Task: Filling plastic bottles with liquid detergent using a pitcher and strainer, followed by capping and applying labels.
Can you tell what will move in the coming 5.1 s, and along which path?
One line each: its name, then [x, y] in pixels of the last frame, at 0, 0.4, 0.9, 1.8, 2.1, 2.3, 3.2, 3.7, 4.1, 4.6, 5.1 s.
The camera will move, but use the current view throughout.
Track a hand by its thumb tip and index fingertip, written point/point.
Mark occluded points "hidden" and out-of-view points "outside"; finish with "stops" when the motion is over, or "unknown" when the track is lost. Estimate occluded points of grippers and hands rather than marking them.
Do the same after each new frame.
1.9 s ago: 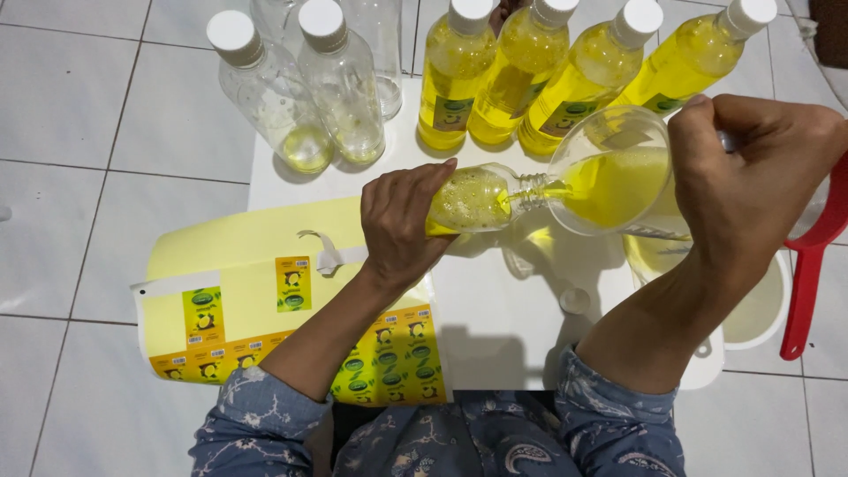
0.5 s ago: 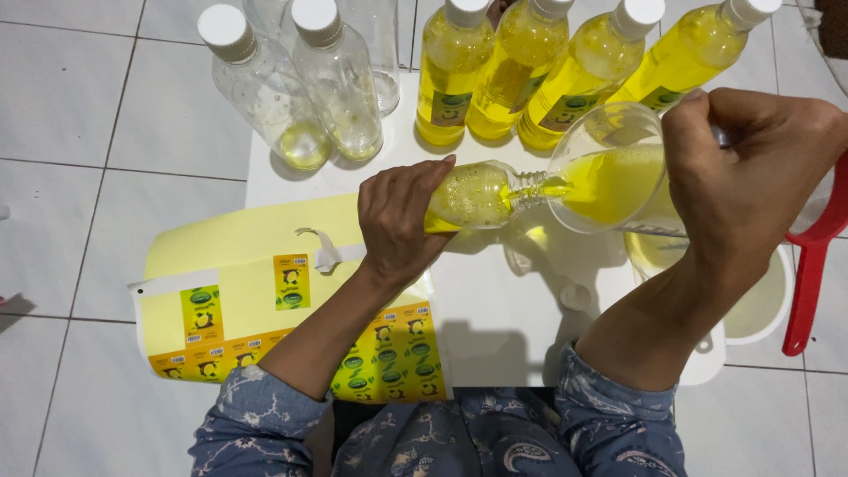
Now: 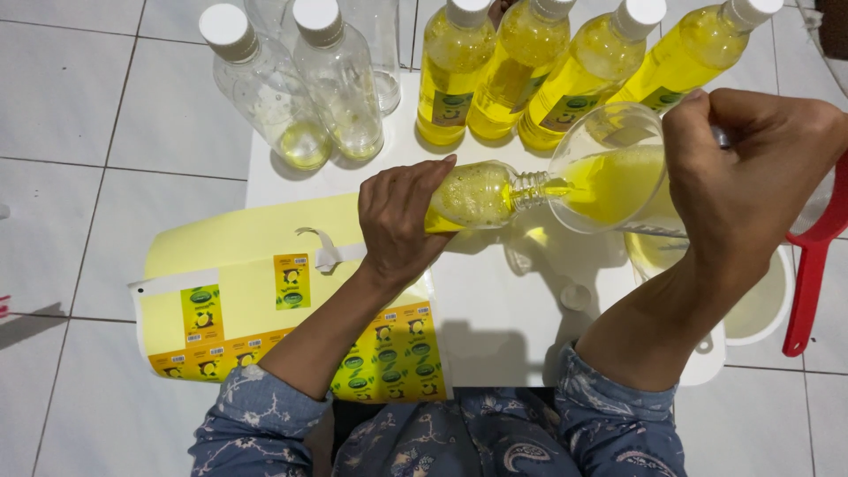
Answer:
small clear measuring pitcher: [627, 176] [627, 176] [626, 176] [627, 176] [627, 176] [627, 178] [627, 179] [612, 168] [607, 172] [622, 181] [621, 182]
left hand: [480, 212]/[449, 158] [473, 210]/[441, 150] [472, 204]/[430, 144] [477, 205]/[426, 143] [474, 203]/[426, 143] [476, 204]/[425, 144] [476, 204]/[426, 144] [478, 211]/[409, 140] [478, 213]/[407, 141] [475, 209]/[436, 149] [477, 210]/[437, 148]
right hand: [699, 92]/[688, 96] [699, 94]/[688, 91] [697, 90]/[697, 77] [694, 92]/[688, 86] [694, 93]/[688, 83] [694, 91]/[691, 81] [693, 92]/[689, 90] [715, 89]/[689, 121] [718, 95]/[701, 95] [704, 101]/[688, 131] [691, 98]/[681, 103]

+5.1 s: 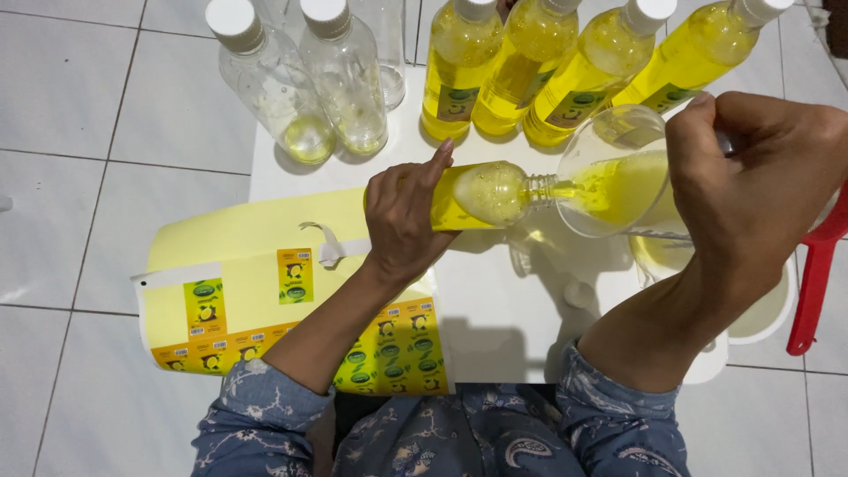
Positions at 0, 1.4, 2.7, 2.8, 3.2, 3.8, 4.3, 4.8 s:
clear plastic bottle of yellow detergent: [480, 196] [456, 180] [464, 174] [467, 176] stops
small clear measuring pitcher: [633, 180] [590, 197] [596, 215] stops
white screw cap: [579, 293] [579, 293] [550, 274] [552, 240] [499, 168] [485, 155] stops
left hand: [485, 206]/[446, 143] [500, 217]/[438, 140] [498, 229]/[437, 142] [499, 229]/[443, 149] [496, 225]/[447, 151] [497, 227]/[451, 155] stops
right hand: [709, 95]/[697, 100] [681, 188]/[662, 226] [535, 269]/[543, 251] [534, 240]/[560, 216] [484, 184]/[490, 137] [498, 173]/[462, 133] [494, 173]/[466, 136] [495, 175]/[468, 150]

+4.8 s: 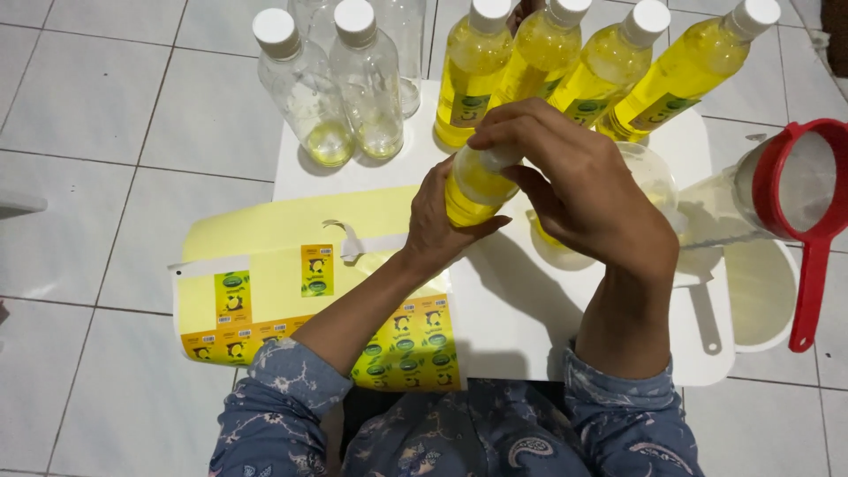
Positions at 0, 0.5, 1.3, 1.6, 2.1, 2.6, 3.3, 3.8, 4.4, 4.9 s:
white screw cap: [501, 148] [503, 148] [505, 147] [511, 154] [504, 158] [501, 156] [504, 160] [509, 151] [521, 152] [508, 157]
right hand: [506, 166]/[482, 141] [459, 149]/[459, 105] [462, 170]/[504, 116] [491, 173]/[498, 133] [509, 174]/[485, 141] [494, 181]/[479, 133] [496, 187]/[477, 139] [477, 176]/[506, 136] [508, 181]/[504, 137] [496, 185]/[486, 144]

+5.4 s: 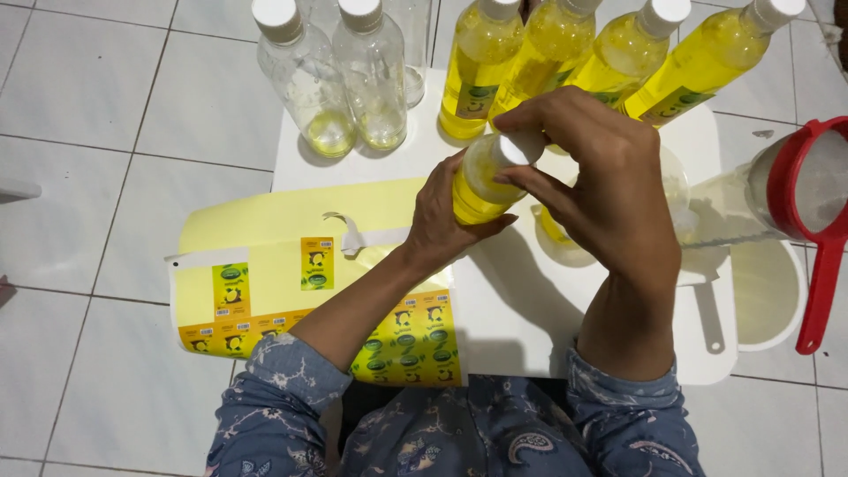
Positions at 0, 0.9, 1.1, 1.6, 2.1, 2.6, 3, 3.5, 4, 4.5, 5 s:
left hand: [508, 220]/[478, 152] [509, 219]/[478, 152] [510, 220]/[479, 152] [509, 218]/[481, 156] [510, 222]/[479, 154] [509, 221]/[478, 154] [510, 220]/[480, 154] [508, 223]/[481, 157] [507, 222]/[478, 157] [511, 215]/[479, 152] [505, 234]/[496, 162]
right hand: [492, 174]/[504, 127] [524, 161]/[502, 127] [519, 164]/[505, 120] [477, 151]/[527, 120] [528, 174]/[509, 130] [519, 166]/[497, 133] [493, 161]/[524, 135] [518, 175]/[508, 145] [529, 182]/[502, 138] [509, 165]/[508, 130] [550, 201]/[512, 190]

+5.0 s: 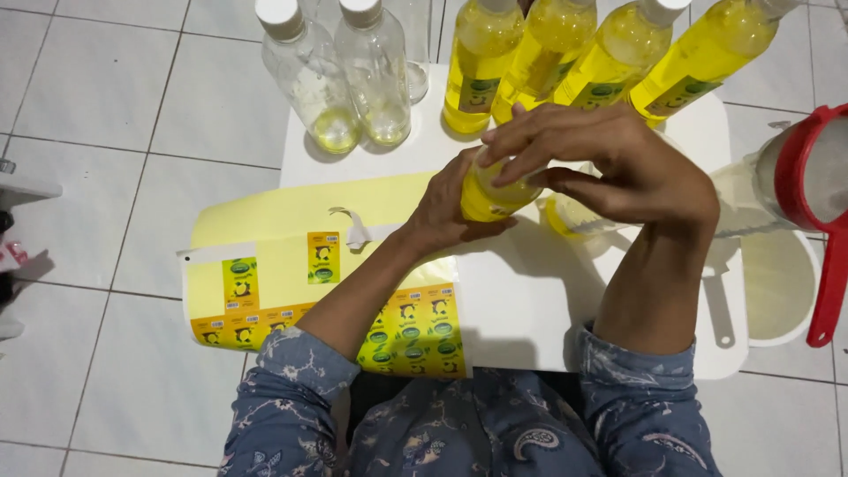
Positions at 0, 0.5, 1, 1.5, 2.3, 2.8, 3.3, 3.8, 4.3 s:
clear plastic bottle of yellow detergent: [497, 183] [487, 177] [496, 181] [486, 167] [504, 163] [511, 149] stops
white screw cap: [515, 141] [518, 146] [521, 151] [525, 136] [531, 118] [543, 109] stops
yellow-green label sticker: [323, 257] [323, 257] [323, 257] [323, 257] [323, 257] [323, 257] [323, 257] [323, 257] [339, 225]
left hand: [507, 227]/[495, 154] [510, 217]/[487, 148] [499, 232]/[499, 169] [515, 208]/[482, 137] [452, 164]/[456, 111] [410, 135]/[426, 93] [363, 197]/[352, 168] [383, 231]/[364, 187] [379, 234]/[349, 199]
right hand: [545, 192]/[505, 181] [488, 123]/[471, 104] [511, 175]/[459, 146] [503, 124]/[473, 67] [547, 181]/[548, 137] [474, 236]/[469, 228] [390, 199]/[396, 184] [413, 186]/[403, 180] [436, 212]/[434, 204]

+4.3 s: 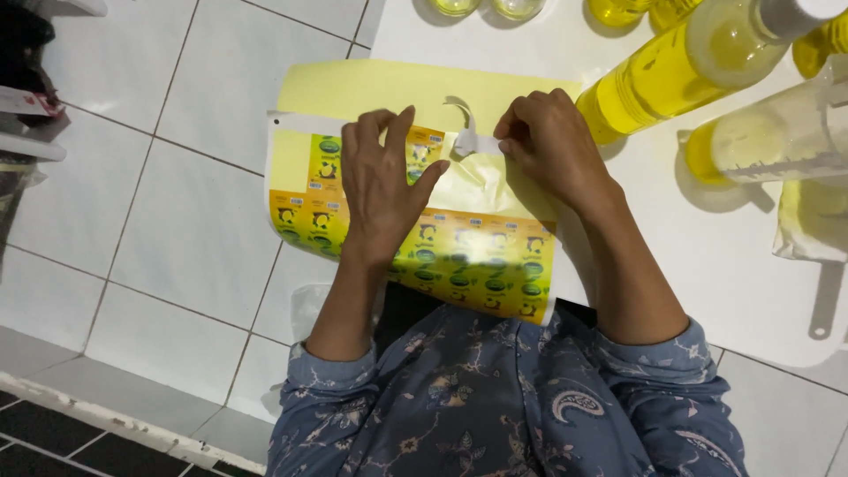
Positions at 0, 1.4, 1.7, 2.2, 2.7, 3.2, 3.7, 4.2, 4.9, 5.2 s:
clear plastic bottle of yellow detergent: [689, 64] [689, 64] [689, 64] [689, 64] [689, 64] [621, 96] [594, 106] [595, 118] stops
white screw cap: [806, 9] [806, 9] [806, 9] [806, 9] [806, 9] outside outside outside outside outside
yellow-green label sticker: [423, 155] [582, 178] [709, 204] [792, 238] outside outside [771, 164] [765, 150] [705, 138] [699, 129]
left hand: [438, 166]/[411, 119] [514, 183]/[507, 150] [570, 210]/[571, 170] [589, 221]/[603, 179] [629, 170]/[595, 52] [625, 169]/[599, 85] [582, 146]/[587, 92] [575, 131]/[590, 91] [571, 118]/[585, 77] [563, 132]/[577, 78]
right hand: [507, 150]/[507, 140] [547, 139]/[552, 138] [625, 156]/[627, 157] [660, 201]/[664, 197] [662, 214]/[676, 209] [667, 178]/[678, 150] [686, 167]/[686, 167] [694, 158]/[692, 158] [648, 155]/[650, 155] [627, 148]/[629, 150]

